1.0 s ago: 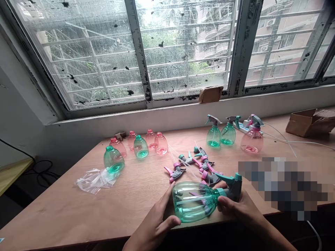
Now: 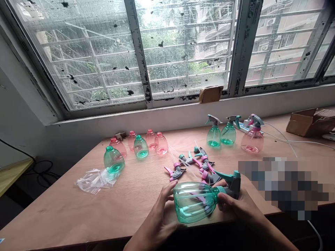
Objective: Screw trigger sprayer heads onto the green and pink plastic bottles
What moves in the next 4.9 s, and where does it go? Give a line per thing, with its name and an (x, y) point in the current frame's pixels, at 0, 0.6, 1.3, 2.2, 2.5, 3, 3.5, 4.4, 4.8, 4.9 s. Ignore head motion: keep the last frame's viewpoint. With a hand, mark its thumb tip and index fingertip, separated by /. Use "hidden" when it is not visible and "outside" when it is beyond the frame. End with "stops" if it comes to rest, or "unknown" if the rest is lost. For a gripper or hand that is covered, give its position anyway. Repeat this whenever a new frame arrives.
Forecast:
left hand: (186, 229)/(176, 182) (183, 225)/(173, 179) (188, 234)/(175, 180) (186, 229)/(178, 184) (187, 229)/(177, 184) (189, 235)/(174, 181) (181, 227)/(177, 187) (186, 233)/(175, 182) (181, 223)/(176, 184) (181, 222)/(175, 183)

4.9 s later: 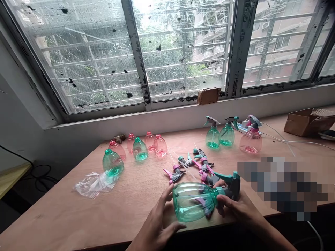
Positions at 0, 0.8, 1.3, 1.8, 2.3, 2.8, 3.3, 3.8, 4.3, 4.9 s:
left hand: (181, 225)/(174, 185) (183, 226)/(177, 184) (183, 226)/(175, 185) (185, 235)/(178, 187) (186, 225)/(181, 189) (183, 233)/(178, 189) (181, 229)/(178, 187) (184, 230)/(175, 186) (184, 227)/(173, 184) (184, 221)/(177, 186)

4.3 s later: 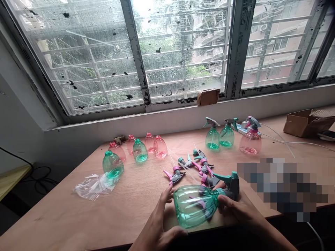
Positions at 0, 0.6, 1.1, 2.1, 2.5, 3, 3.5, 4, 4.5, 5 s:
green plastic bottle: (194, 206) (194, 203) (194, 201) (195, 207) (198, 203) (195, 208) (195, 210) (195, 211) (195, 208) (197, 216)
left hand: (184, 229)/(173, 186) (184, 223)/(177, 188) (181, 224)/(177, 190) (186, 225)/(183, 216) (189, 234)/(179, 193) (186, 228)/(187, 196) (188, 244)/(180, 192) (188, 243)/(178, 188) (187, 234)/(176, 188) (185, 241)/(181, 195)

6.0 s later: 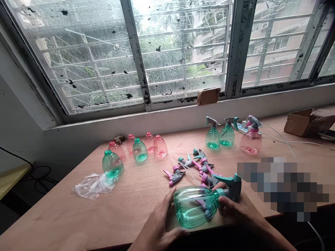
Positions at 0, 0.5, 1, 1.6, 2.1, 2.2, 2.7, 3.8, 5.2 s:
green plastic bottle: (195, 206) (193, 203) (188, 204) (188, 204) (186, 203) (187, 202) (187, 203) (187, 207) (187, 202)
teal and grey trigger sprayer head: (233, 188) (231, 186) (228, 198) (227, 194) (226, 195) (227, 197) (227, 196) (229, 197) (229, 195)
left hand: (183, 234)/(178, 188) (182, 225)/(175, 187) (178, 210)/(170, 183) (179, 214)/(172, 184) (177, 212)/(171, 184) (178, 214)/(171, 184) (178, 213)/(172, 185) (180, 224)/(175, 188) (181, 224)/(171, 183)
right hand: (218, 196)/(214, 192) (214, 197)/(212, 191) (211, 207)/(208, 196) (211, 205)/(204, 196) (213, 205)/(207, 194) (213, 206)/(209, 196) (214, 204)/(208, 193) (213, 209)/(207, 196) (212, 206)/(205, 195)

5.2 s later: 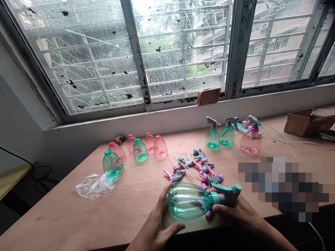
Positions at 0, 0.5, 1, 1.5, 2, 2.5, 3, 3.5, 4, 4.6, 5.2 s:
green plastic bottle: (187, 202) (187, 204) (187, 207) (189, 209) (190, 212) (187, 207) (186, 206) (185, 207) (184, 209) (186, 211) (207, 185)
teal and grey trigger sprayer head: (229, 195) (230, 201) (229, 196) (230, 194) (230, 194) (231, 203) (231, 203) (231, 209) (229, 211) (228, 203) (252, 169)
left hand: (181, 224)/(171, 183) (180, 223)/(169, 183) (180, 222)/(171, 183) (171, 208)/(175, 187) (175, 213)/(177, 190) (180, 222)/(176, 189) (181, 223)/(173, 185) (184, 229)/(174, 185) (179, 220)/(174, 187) (182, 235)/(175, 196) (180, 230)/(175, 188)
right hand: (212, 206)/(205, 195) (211, 207)/(208, 199) (212, 204)/(212, 205) (212, 202)/(216, 209) (214, 202)/(214, 206) (211, 207)/(212, 206) (212, 208)/(207, 199) (210, 211)/(205, 201) (209, 214)/(205, 205) (209, 208)/(218, 221) (235, 173)/(240, 188)

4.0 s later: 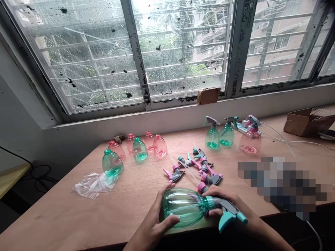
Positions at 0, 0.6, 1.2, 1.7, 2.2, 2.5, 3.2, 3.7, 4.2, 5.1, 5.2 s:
green plastic bottle: (184, 208) (185, 209) (205, 184) (235, 147) (230, 141) stops
teal and grey trigger sprayer head: (229, 210) (227, 202) (252, 168) (238, 125) (234, 122) stops
green plastic bottle: (139, 150) (139, 150) (139, 150) (139, 150) (139, 150) (139, 150) (139, 150) (144, 168) (163, 196) (161, 191) (162, 190)
teal and grey trigger sprayer head: (199, 153) (199, 153) (199, 153) (199, 153) (199, 153) (199, 153) (199, 153) (199, 153) (199, 154) (212, 128) (215, 145)
left hand: (178, 219)/(174, 186) (181, 233)/(175, 195) (180, 228)/(175, 187) (179, 221)/(177, 189) (176, 222)/(180, 196) (170, 208)/(177, 189) (143, 146)/(131, 135) (147, 167)/(142, 156) (169, 205)/(155, 179) (168, 198)/(151, 179) (169, 197)/(153, 180)
right hand: (208, 213)/(204, 204) (209, 207)/(217, 220) (235, 172)/(239, 187) (232, 126)/(244, 135) (230, 130)/(234, 131) (229, 128)/(243, 129) (208, 180)/(205, 177) (213, 166)/(205, 157) (194, 151)/(194, 147) (207, 126)/(209, 122) (210, 140)/(213, 135)

